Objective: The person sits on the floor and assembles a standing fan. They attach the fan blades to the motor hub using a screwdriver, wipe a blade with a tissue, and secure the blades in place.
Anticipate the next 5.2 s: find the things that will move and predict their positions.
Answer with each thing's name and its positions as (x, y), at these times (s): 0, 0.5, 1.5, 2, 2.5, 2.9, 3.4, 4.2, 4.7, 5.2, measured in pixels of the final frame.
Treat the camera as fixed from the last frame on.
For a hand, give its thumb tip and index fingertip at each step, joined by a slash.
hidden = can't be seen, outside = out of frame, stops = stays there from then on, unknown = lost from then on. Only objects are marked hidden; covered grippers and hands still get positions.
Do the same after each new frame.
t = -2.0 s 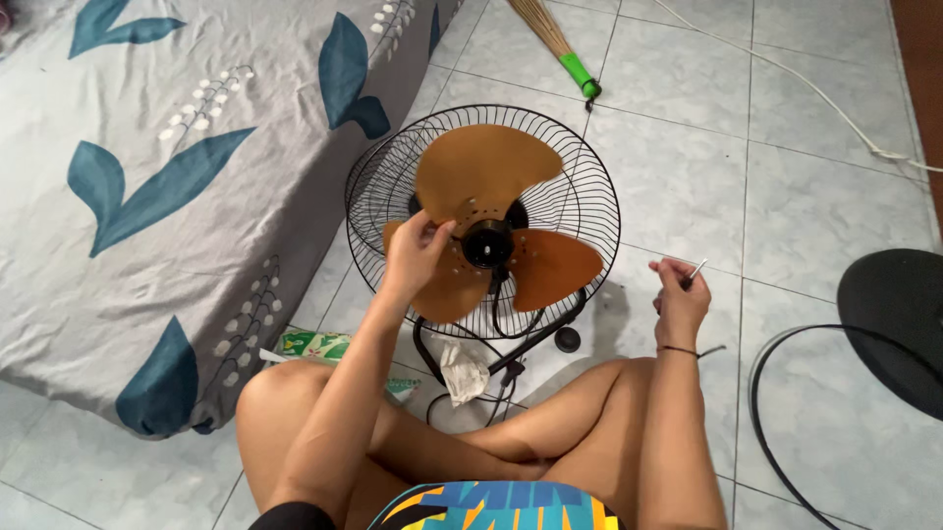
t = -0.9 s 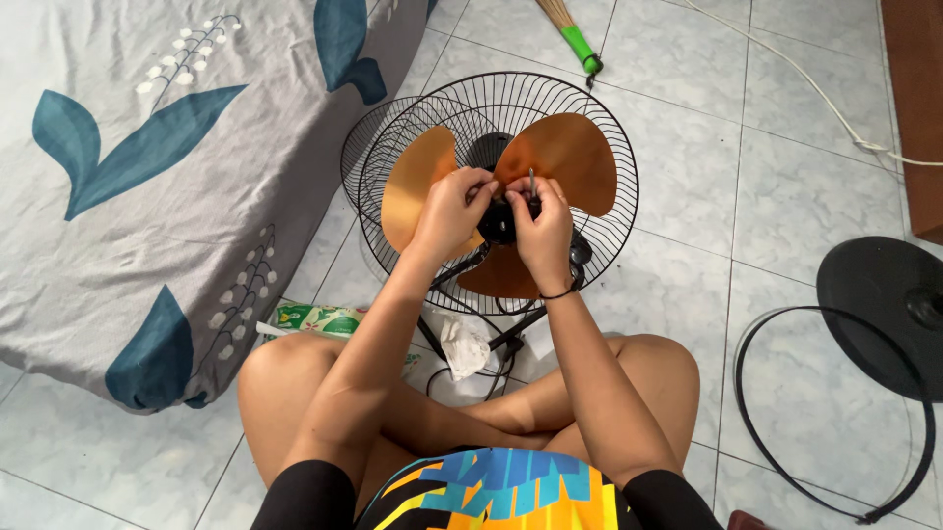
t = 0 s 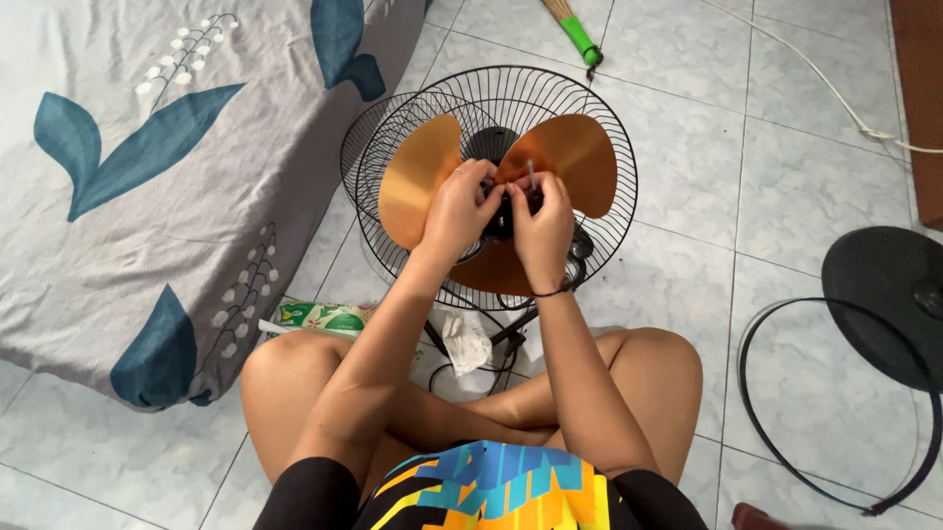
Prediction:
black-handled screwdriver: (533, 188) (538, 207) (520, 194) (519, 197) (526, 198) (525, 210) (512, 200) (517, 210) (501, 199) (510, 206)
left hand: (502, 191)/(493, 176) (500, 182)/(491, 174) (504, 185)/(494, 170) (505, 189)/(496, 170) (505, 190)/(497, 169) (498, 186)/(491, 174) (494, 184)/(494, 169) (493, 193)/(488, 175) (491, 195)/(481, 179) (485, 194)/(474, 179)
right hand: (513, 186)/(523, 188) (535, 220)/(545, 194) (523, 196)/(527, 193) (524, 205)/(533, 201) (528, 198)/(529, 193) (532, 211)/(529, 209) (513, 210)/(520, 207) (520, 207)/(518, 211) (502, 209)/(510, 204) (517, 197)/(508, 200)

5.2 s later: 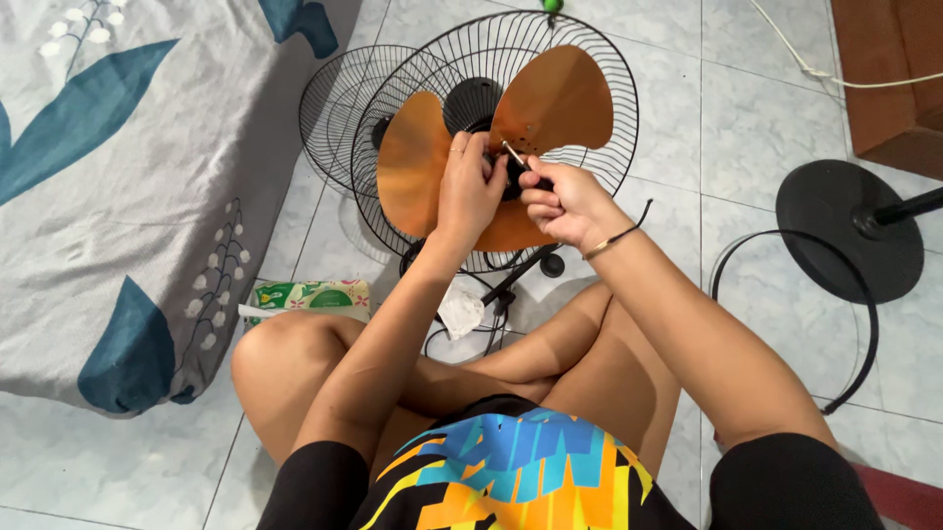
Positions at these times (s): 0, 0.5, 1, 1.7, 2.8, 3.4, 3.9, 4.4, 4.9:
black-handled screwdriver: (528, 169) (560, 180) (568, 162) (555, 159) (556, 165) (549, 167) (556, 163) (561, 173) (560, 184)
left hand: (503, 159)/(490, 143) (508, 150)/(499, 138) (523, 157)/(512, 129) (520, 158)/(509, 131) (520, 162)/(512, 138) (524, 161)/(512, 137) (526, 163)/(513, 141) (524, 166)/(525, 149) (529, 174)/(524, 152)
right hand: (534, 159)/(525, 163) (564, 187)/(561, 179) (573, 173)/(577, 156) (558, 167)/(560, 155) (574, 156)/(563, 172) (544, 174)/(557, 173) (555, 170)/(571, 168) (569, 174)/(568, 178) (557, 182)/(568, 177)

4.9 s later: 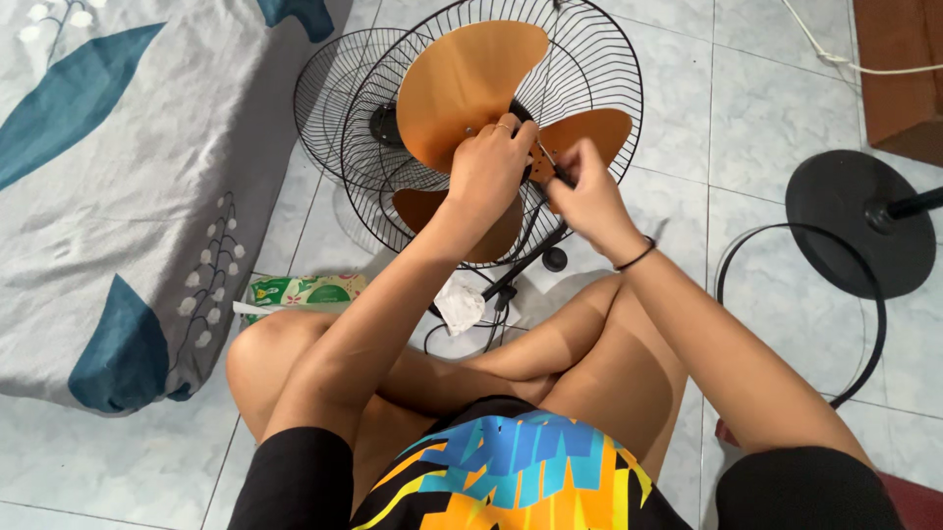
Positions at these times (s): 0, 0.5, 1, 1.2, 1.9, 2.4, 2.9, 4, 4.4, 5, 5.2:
black wire-cage fan with orange blades: (513, 162) (514, 157) (513, 151) (521, 152) (520, 156) (513, 159) (513, 168) (524, 162) (535, 159) stops
black-handled screwdriver: (558, 171) (564, 165) (552, 171) (570, 196) (631, 241) (632, 254) (675, 210) hidden hidden (569, 100) (563, 101)
left hand: (527, 159)/(522, 136) (528, 149)/(526, 132) (529, 150)/(522, 121) (531, 133)/(514, 108) (503, 129)/(500, 124) (488, 130)/(492, 118) (493, 138)/(485, 138) (490, 130)/(490, 116) (520, 115)/(519, 109) (519, 106)/(516, 100) (519, 106)/(518, 101)
right hand: (555, 168)/(567, 163) (562, 153)/(560, 166) (555, 158)/(545, 169) (577, 180)/(560, 190) (630, 226)/(621, 215) (629, 245)/(622, 235) (661, 205)/(657, 203) (646, 198)/(649, 192) (683, 153)/(691, 149) (551, 116)/(558, 106) (550, 119)/(557, 110)

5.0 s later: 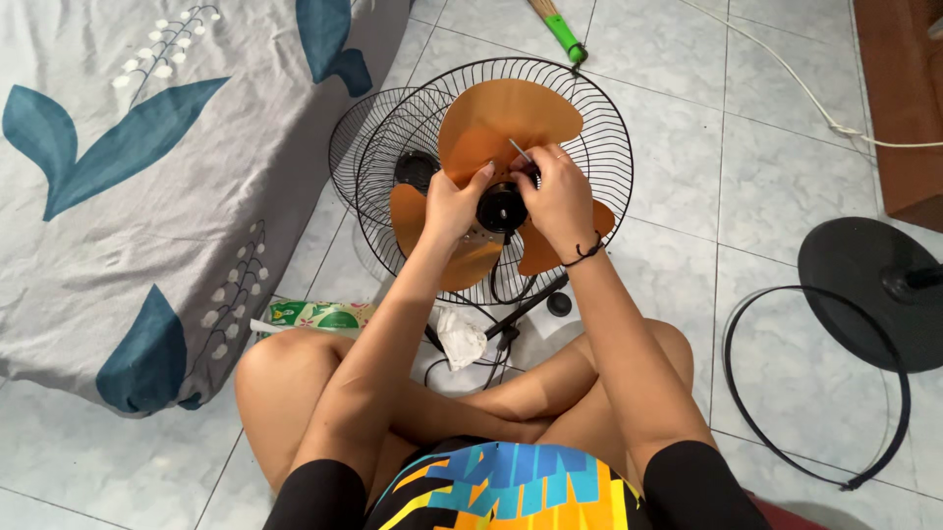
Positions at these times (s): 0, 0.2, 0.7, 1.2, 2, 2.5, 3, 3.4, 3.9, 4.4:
black-handled screwdriver: (530, 163) (526, 164) (524, 161) (522, 166) (525, 165) (516, 184) (518, 196) (523, 182) (516, 184) (534, 189)
left hand: (488, 167)/(488, 162) (488, 167)/(490, 162) (488, 168)/(488, 163) (490, 169)/(491, 164) (495, 171)/(497, 166) (480, 185)/(480, 179) (472, 186)/(474, 181) (477, 189)/(477, 183) (473, 189)/(468, 180) (467, 188)/(469, 182)
right hand: (514, 176)/(521, 168) (514, 179)/(521, 171) (514, 178)/(524, 172) (519, 177)/(521, 171) (524, 176)/(527, 167) (511, 184)/(513, 176) (517, 199)/(503, 171) (509, 181)/(514, 175) (503, 182)/(505, 174) (520, 203)/(530, 183)

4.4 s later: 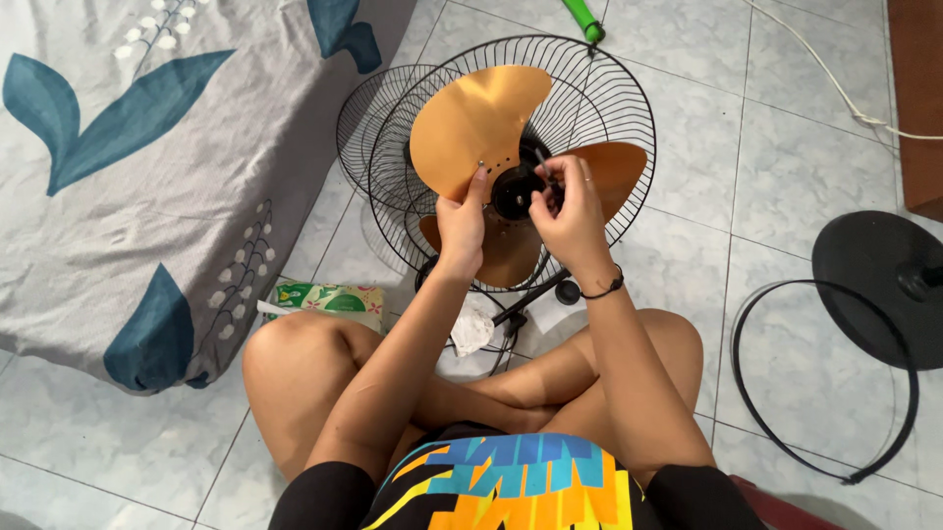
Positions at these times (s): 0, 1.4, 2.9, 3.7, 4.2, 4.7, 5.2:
black-handled screwdriver: (550, 175) hidden (537, 150) (527, 169) (548, 161) (570, 159) (552, 187)
left hand: (480, 172)/(481, 165) (469, 191)/(472, 173) (498, 159)/(499, 154) (495, 183)/(492, 158) (493, 197)/(520, 173) stops
right hand: (535, 190)/(546, 169) (438, 276)/(440, 262) (526, 165)/(530, 159) (527, 175)/(523, 164) (543, 173)/(532, 165) (562, 169)/(558, 149) (553, 193)/(551, 183)

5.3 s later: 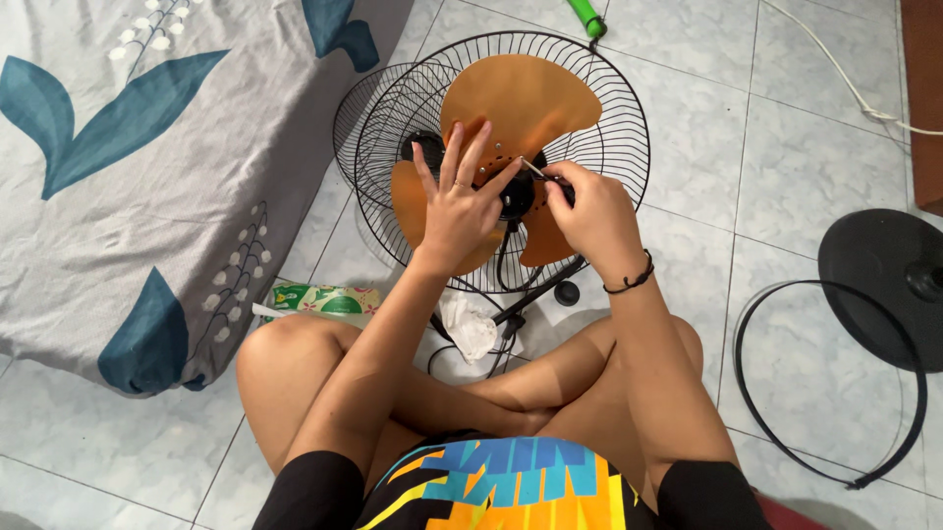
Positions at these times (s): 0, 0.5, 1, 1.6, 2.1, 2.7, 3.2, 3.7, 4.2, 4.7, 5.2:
black-handled screwdriver: (548, 178) (546, 178) (541, 173) (528, 168) (521, 162) (533, 173) (538, 170) (552, 183) (553, 169) (541, 175) (551, 172)
left hand: (491, 192)/(518, 162) (489, 193)/(514, 159) (466, 159)/(433, 139) (478, 152)/(481, 145) (478, 151)/(484, 146) (483, 150)/(486, 143) (489, 153)/(493, 149) (497, 152)/(499, 148) (496, 149)/(499, 149) (496, 154)/(498, 152) (491, 156)/(493, 154)
right hand: (549, 185)/(547, 174) (547, 182)/(545, 172) (546, 185)/(550, 170) (528, 175)/(537, 160) (520, 167)/(535, 162) (537, 189)/(545, 170) (532, 174)/(555, 173) (550, 193)/(567, 178) (553, 168)/(579, 172) (555, 199)/(561, 193) (569, 171)/(577, 189)

